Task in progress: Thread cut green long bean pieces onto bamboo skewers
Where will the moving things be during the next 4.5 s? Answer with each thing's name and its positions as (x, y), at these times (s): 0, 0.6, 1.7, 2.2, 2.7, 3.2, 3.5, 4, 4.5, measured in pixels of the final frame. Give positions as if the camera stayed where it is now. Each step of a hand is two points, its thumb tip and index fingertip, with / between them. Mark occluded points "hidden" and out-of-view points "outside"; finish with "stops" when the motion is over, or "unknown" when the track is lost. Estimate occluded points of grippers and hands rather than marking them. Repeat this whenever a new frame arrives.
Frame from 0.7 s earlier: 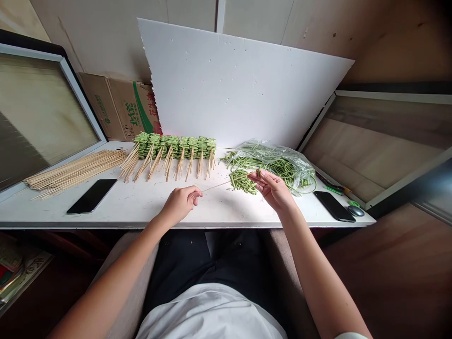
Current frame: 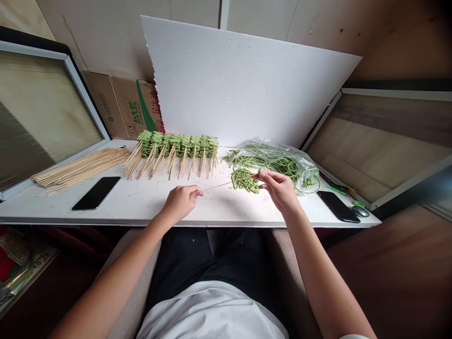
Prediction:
thin bamboo skewer: (221, 186) (220, 185) (223, 186) (220, 187) (216, 187) (215, 186) (215, 187) (214, 190) (208, 184)
cut green bean piece: (258, 174) (254, 177) (250, 177) (246, 181) (237, 185) (235, 185) (234, 187) (233, 187) (223, 183)
cut green bean piece: hidden hidden hidden hidden hidden hidden hidden (236, 188) (226, 183)
left hand: (197, 192)/(203, 196) (193, 193)/(200, 196) (198, 194)/(205, 198) (195, 193)/(202, 195) (188, 194)/(203, 191) (184, 192)/(199, 187) (184, 193)/(200, 189) (185, 195)/(199, 192) (184, 187)/(190, 187)
right hand: (261, 174)/(258, 173) (255, 176)/(253, 178) (249, 178)/(249, 181) (244, 180)/(245, 184) (239, 185)/(240, 188) (234, 189)/(237, 185) (233, 189)/(237, 190) (236, 189)/(236, 190) (242, 188)/(239, 179)

